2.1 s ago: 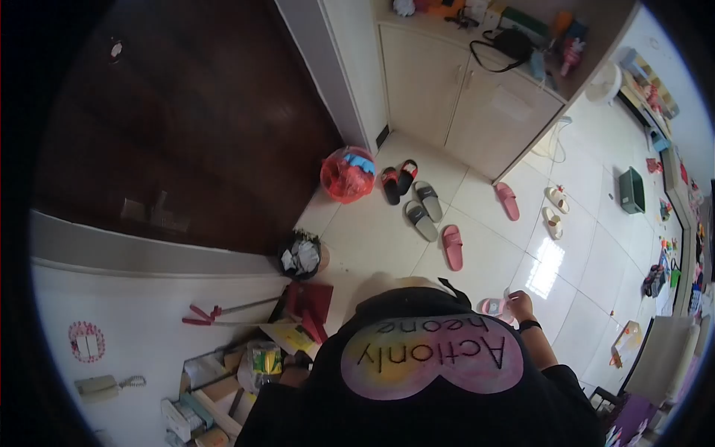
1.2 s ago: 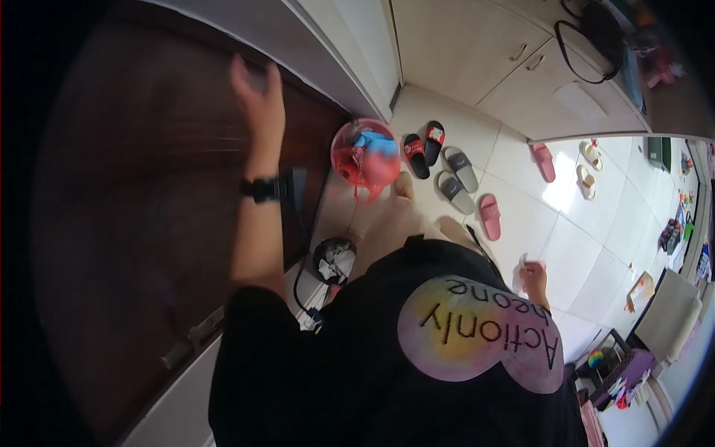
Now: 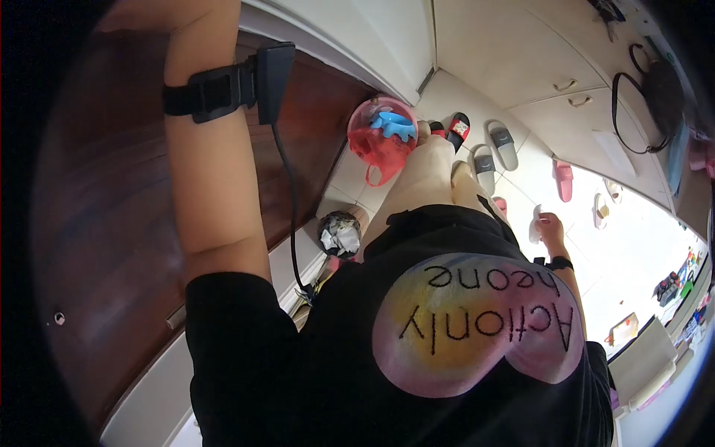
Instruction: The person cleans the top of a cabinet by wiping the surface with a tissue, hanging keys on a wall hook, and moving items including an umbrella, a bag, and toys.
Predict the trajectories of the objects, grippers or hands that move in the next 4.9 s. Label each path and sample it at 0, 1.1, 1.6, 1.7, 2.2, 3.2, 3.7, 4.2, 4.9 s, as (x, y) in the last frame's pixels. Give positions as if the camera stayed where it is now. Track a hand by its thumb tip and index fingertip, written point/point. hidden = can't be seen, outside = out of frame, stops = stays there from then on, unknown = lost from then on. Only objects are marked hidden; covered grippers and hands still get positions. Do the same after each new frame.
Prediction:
white tissue: (535, 225) (537, 211) (538, 224) (540, 232) (543, 225) (537, 248) (597, 111) outside outside
right hand: (536, 222)/(538, 216) (539, 209)/(541, 202) (537, 234)/(540, 229) (538, 242)/(541, 237) (543, 230)/(546, 225) (535, 254)/(539, 249) (606, 113)/(609, 105) (570, 12)/(568, 8) unknown

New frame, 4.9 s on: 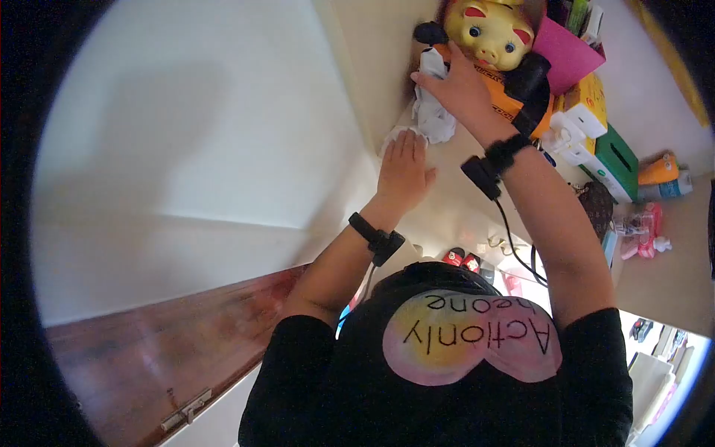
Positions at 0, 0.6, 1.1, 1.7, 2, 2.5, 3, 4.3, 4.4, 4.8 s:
white tissue: (402, 137) (402, 123) (402, 129) (432, 138) (467, 153) (496, 199) (420, 141) (414, 142) (452, 160) (528, 196)
folded white umbrella with black handle: (431, 95) (565, 227) (580, 292) (576, 295) (576, 289) (570, 293) (568, 300) (565, 310) stops
red packet: (455, 113) (449, 120) (456, 92) stops
left hand: (434, 169)/(421, 136) (447, 134)/(421, 113) (456, 141)/(415, 118) (467, 166)/(456, 142) (462, 169)/(474, 160) (493, 222)/(501, 212) (451, 179)/(450, 146) (430, 166)/(435, 145) (467, 192)/(477, 165) (518, 203)/(528, 201)
right hand: (419, 74)/(447, 45) (583, 224)/(586, 219) (600, 295)/(603, 290) (600, 297)/(601, 294) (598, 293)/(600, 288) (595, 297)/(596, 291) (592, 303)/(594, 299) (588, 312)/(592, 307) stops

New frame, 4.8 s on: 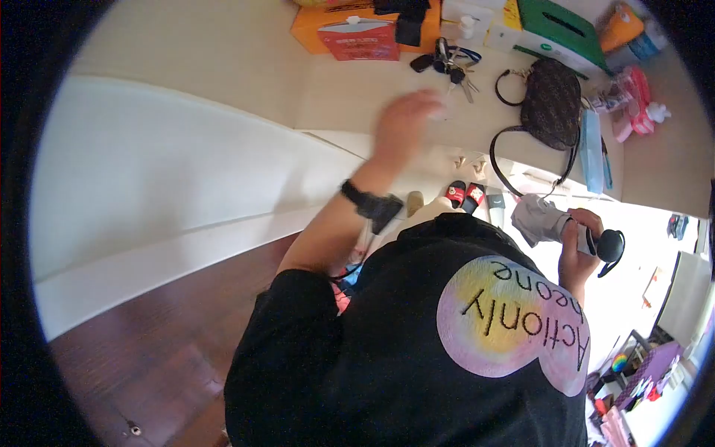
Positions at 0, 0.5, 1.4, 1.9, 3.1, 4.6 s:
white tissue: (431, 106) (458, 111) (476, 120) stops
folded white umbrella with black handle: (552, 225) (552, 228) (557, 236) (557, 239) (304, 61) hidden
red packet: (360, 40) (360, 40) (344, 45) (353, 41) stops
left hand: (426, 118)/(440, 111) (477, 149)/(483, 120) (319, 37)/(319, 26) (396, 55)/(392, 31) (335, 79)/(295, 73) unknown
right hand: (570, 222)/(574, 216) (569, 227)/(573, 222) (572, 234)/(576, 228) (572, 239)/(577, 234) (514, 147)/(505, 127) unknown

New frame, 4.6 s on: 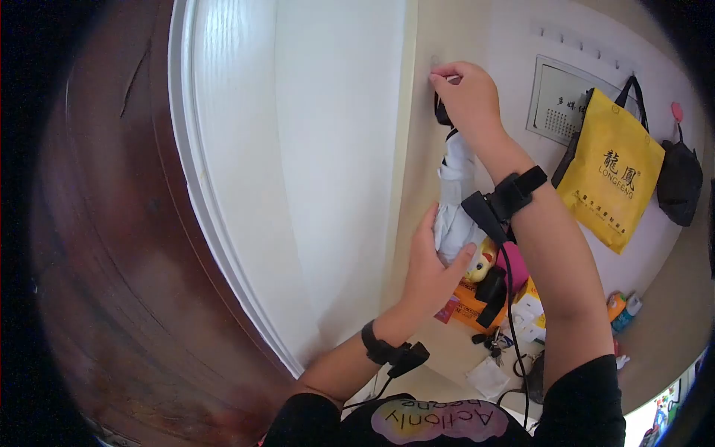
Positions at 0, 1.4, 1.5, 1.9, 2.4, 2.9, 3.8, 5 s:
white tissue: (488, 378) (472, 362) (462, 349) (452, 346) (468, 338) (481, 343) (432, 326) (476, 354)
folded white umbrella with black handle: (455, 201) (432, 273) stops
keys with blue strap: (498, 342) (498, 342) (498, 342) (500, 336) (551, 350) (491, 358) (483, 377) (508, 409)
black car key fob: (478, 339) (478, 339) (478, 339) (478, 339) (478, 339) (497, 348) (489, 358) (501, 399)
left hand: (470, 248)/(432, 207) (442, 346)/(440, 316) (451, 351)/(454, 322) (445, 372)/(452, 353) (467, 355)/(474, 337) (475, 363)/(486, 349) (435, 343)/(436, 323) (465, 375)/(479, 359)
right hand: (437, 76)/(439, 74) (479, 370)/(476, 365) (470, 357)/(468, 353) (495, 350)/(498, 336) (547, 359)/(552, 353) (502, 351)/(506, 349) (498, 363)/(506, 362) (518, 388)/(520, 387)

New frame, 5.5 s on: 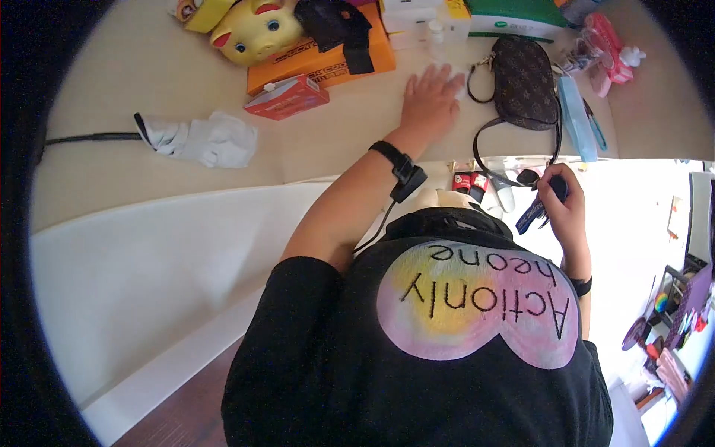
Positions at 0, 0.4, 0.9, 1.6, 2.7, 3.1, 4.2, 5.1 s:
white tissue: (447, 83) (430, 148) (447, 124) (450, 119) stops
keys with blue strap: (538, 205) (533, 198) (514, 188) (545, 212) (525, 201) (529, 187) (381, 135) (344, 64)
black car key fob: (527, 178) (525, 169) (501, 160) (548, 184) (528, 176) (529, 166) (326, 205) (203, 289)
small white spray bottle: (435, 35) (435, 35) (435, 35) (494, 48) outside (352, 3) stops
left hand: (454, 103)/(458, 78) (422, 165)/(436, 151) (456, 160)/(461, 125) (480, 60)/(473, 51) (373, 12)/outside (395, 41)/(371, 12) (381, 163)/(348, 149) (348, 0)/(339, 9)
right hand: (542, 185)/(544, 182) (534, 177)/(537, 175) (513, 165)/(516, 160) (548, 190)/(553, 187) (528, 180)/(532, 177) (530, 165)/(533, 161) (355, 58)/(336, 95) (354, 17)/(331, 27)

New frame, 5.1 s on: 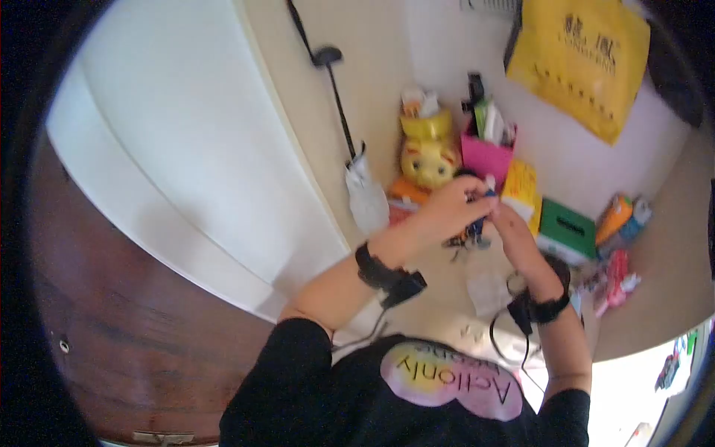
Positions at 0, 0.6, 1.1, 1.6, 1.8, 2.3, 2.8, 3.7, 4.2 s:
keys with blue strap: (475, 223) (401, 21) (361, 37) (354, 40) stops
black car key fob: (378, 242) (326, 225) (313, 219) (359, 190) (347, 164) outside outside outside outside
left hand: (496, 205)/(489, 203) (353, 222)/(349, 214) (330, 228)/(323, 199) (378, 191)/(358, 148) (364, 202)/(349, 159) (202, 252)/(176, 257) (214, 246)/(198, 244) stops
right hand: (491, 209)/(479, 205) outside/(381, 6) (360, 22)/(365, 19) (383, 187)/(369, 167) (368, 149)/(369, 137) outside outside outside (386, 43)/(380, 10)

